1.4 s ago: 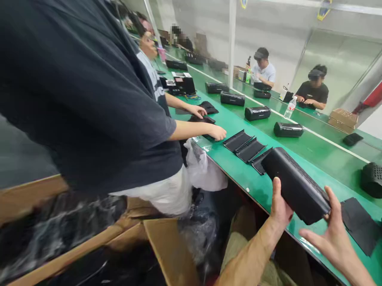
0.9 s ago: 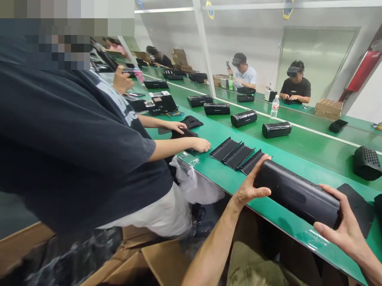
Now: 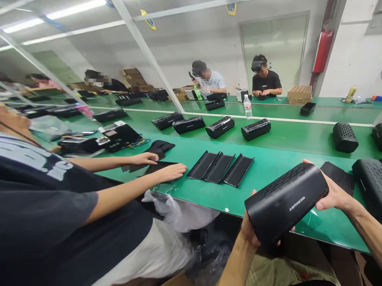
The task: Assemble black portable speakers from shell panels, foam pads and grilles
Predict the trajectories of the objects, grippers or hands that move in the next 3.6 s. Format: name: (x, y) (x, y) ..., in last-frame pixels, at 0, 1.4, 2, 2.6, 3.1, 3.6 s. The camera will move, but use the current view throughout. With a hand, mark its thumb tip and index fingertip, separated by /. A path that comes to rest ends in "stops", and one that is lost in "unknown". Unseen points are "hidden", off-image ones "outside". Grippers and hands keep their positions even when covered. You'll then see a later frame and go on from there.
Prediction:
curved black grille panel: (238, 170) (238, 170) (238, 170) (239, 173) (255, 205) (255, 242)
left hand: (252, 193)/(279, 193) (262, 191)/(250, 171) (240, 220)/(243, 217) (235, 224)/(243, 221) (219, 207)/(234, 204) (241, 211)/(269, 217)

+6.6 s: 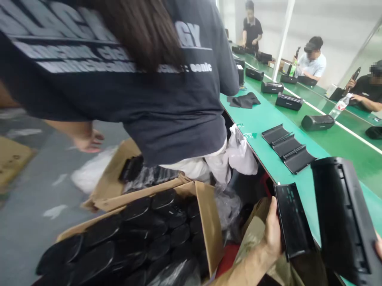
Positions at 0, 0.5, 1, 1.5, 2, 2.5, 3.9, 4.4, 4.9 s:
curved black grille panel: (293, 220) (287, 212) hidden hidden hidden hidden hidden hidden hidden
black portable speaker: (345, 218) (310, 212) (306, 212) (312, 202) (324, 209) (326, 205) (337, 219) (338, 219) (330, 221)
left hand: (277, 194)/(303, 200) (281, 193)/(314, 194) (282, 191)/(314, 194) (285, 184)/(313, 186) (298, 194)/(292, 160) (303, 202)/(302, 162) (312, 224)/(305, 179) (313, 208)/(306, 178) unknown
right hand: (365, 251)/(358, 204) (318, 229)/(320, 195) (312, 231)/(316, 196) (318, 235)/(331, 199) (334, 243)/(352, 214) (346, 247)/(351, 208) (357, 251)/(368, 211) (369, 244)/(363, 218) (364, 232)/(344, 216)

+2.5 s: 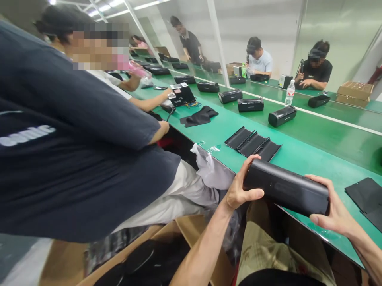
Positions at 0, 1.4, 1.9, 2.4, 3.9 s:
black portable speaker: (286, 188) (300, 195) (303, 194) (304, 197) (349, 139)
left hand: (262, 195)/(258, 158) (279, 210)/(267, 172) (278, 195)/(270, 170) unknown
right hand: (310, 215)/(310, 180) (321, 214)/(323, 176) (328, 203)/(324, 183) (326, 194)/(316, 186) (347, 138)/(343, 140)

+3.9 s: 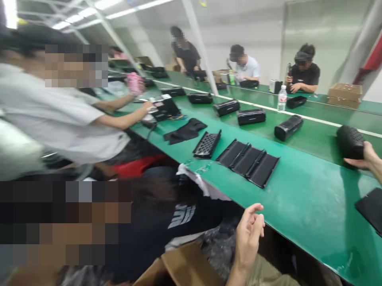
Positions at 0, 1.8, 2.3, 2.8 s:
curved black grille panel: (264, 169) (256, 238) (269, 233) (278, 236)
left hand: (261, 213)/(262, 208) (232, 214)/(266, 211) (239, 221)/(271, 215) (247, 226)/(281, 220)

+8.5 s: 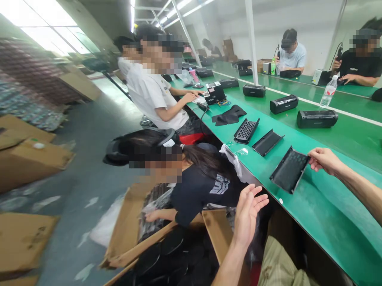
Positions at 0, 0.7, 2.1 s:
curved black grille panel: (290, 169) (318, 235) (321, 236)
left hand: (253, 192)/(255, 186) (292, 225)/(292, 215) (293, 221)/(291, 215)
right hand: (304, 153)/(305, 157) (333, 210)/(333, 214) (334, 220)/(334, 224)

